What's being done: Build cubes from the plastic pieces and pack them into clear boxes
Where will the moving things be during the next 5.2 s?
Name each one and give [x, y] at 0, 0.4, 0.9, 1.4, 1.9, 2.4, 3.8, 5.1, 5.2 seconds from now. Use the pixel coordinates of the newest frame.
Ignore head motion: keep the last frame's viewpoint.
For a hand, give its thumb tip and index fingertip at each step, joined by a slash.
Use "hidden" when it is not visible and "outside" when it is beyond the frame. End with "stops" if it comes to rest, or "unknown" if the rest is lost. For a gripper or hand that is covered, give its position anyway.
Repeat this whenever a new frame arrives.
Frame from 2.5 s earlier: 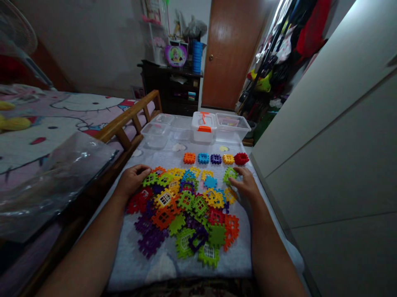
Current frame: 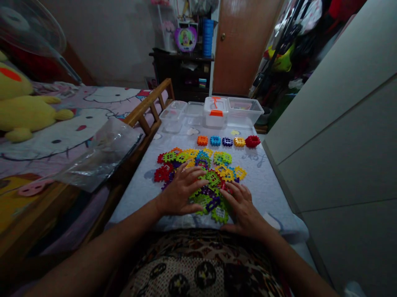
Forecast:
pile of colorful plastic pieces: [200, 184] [200, 183] [199, 178] [201, 174] [199, 175] [202, 178] [200, 178] [198, 176] [198, 176]
left hand: [204, 211]/[211, 185] [215, 226]/[223, 209] [221, 199]/[225, 195] [226, 178]/[233, 168] [219, 174]/[223, 164] [184, 155]/[185, 153] [173, 155]/[171, 153] stops
right hand: [222, 229]/[220, 191] [225, 213]/[218, 191] [228, 200]/[219, 183] [232, 176]/[227, 163] [231, 169]/[229, 163] [237, 156]/[233, 155] [238, 161]/[237, 155] [228, 163]/[227, 161] [228, 165]/[226, 163]

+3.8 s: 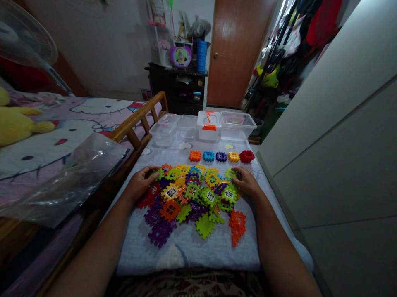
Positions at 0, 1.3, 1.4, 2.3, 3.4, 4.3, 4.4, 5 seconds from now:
purple plastic piece: hidden [214, 177] [211, 177] [193, 178] [210, 178] [221, 154] stops
right hand: [232, 178]/[231, 170] [222, 181]/[221, 179] [222, 184]/[219, 182] [198, 185]/[193, 178] [212, 186]/[211, 177] [225, 159]/[221, 151] stops

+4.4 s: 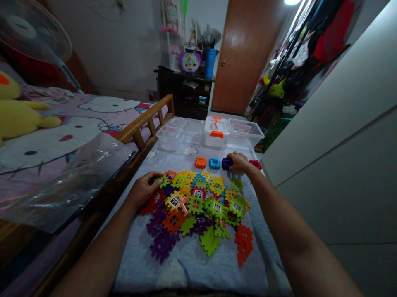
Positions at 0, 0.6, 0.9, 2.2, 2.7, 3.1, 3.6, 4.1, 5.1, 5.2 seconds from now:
lime green plastic frame piece: hidden hidden [180, 182] [179, 179] [181, 170] [187, 177] [188, 181] [184, 179] [185, 163] [186, 163]
right hand: [231, 168]/[227, 160] [228, 168]/[228, 157] [241, 176]/[240, 170] [244, 185]/[243, 183] stops

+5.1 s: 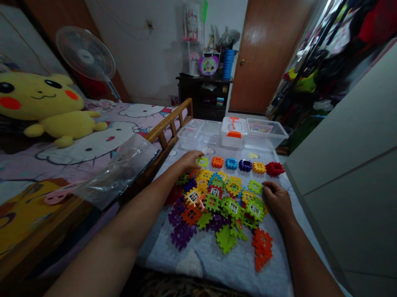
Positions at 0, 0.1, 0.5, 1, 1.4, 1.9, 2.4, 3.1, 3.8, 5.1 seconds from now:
green square plastic piece: [182, 179] [182, 179] [182, 179] [182, 179] [182, 179] [183, 178] [195, 179] [210, 201] [199, 179] [194, 159]
left hand: [199, 168]/[203, 156] [200, 167]/[205, 156] [201, 166]/[208, 155] [198, 165]/[204, 155] [179, 179]/[182, 170] [181, 185]/[186, 172] [197, 186]/[202, 177] [211, 213]/[219, 196] [201, 189]/[203, 173] [190, 165]/[198, 156]

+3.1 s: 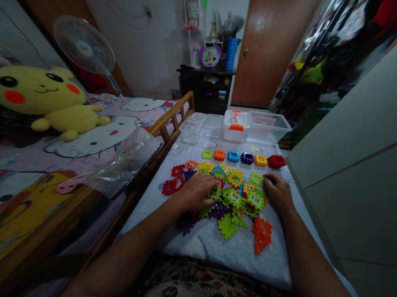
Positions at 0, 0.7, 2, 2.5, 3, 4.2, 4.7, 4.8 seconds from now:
green square plastic piece: [212, 191] [202, 171] [196, 152] [196, 153] hidden [195, 152] stops
left hand: [213, 203]/[221, 187] [203, 181]/[205, 166] [193, 158]/[200, 150] [192, 159]/[198, 154] unknown

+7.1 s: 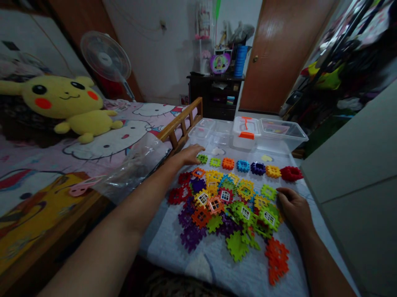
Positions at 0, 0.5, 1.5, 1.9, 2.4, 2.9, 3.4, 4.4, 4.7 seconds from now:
red square plastic piece: [185, 178] [184, 177] [214, 183] stops
red plastic window piece: [177, 196] [177, 196] hidden hidden [182, 191] [184, 187] [207, 192] [213, 191] [213, 191]
left hand: [198, 163]/[205, 153] [182, 184]/[187, 174] [215, 181]/[217, 183] [203, 178]/[208, 171] [177, 203]/[188, 186] [182, 197]/[189, 182] [210, 199]/[215, 196] [208, 186]/[210, 178] [207, 190]/[207, 176]
right hand: [279, 194]/[276, 192] [279, 194]/[276, 191] [279, 194]/[276, 191] [280, 194]/[276, 191] [280, 194]/[277, 191] [279, 194]/[276, 191] [279, 194]/[276, 191] [283, 192]/[280, 189] [253, 186]/[250, 182]

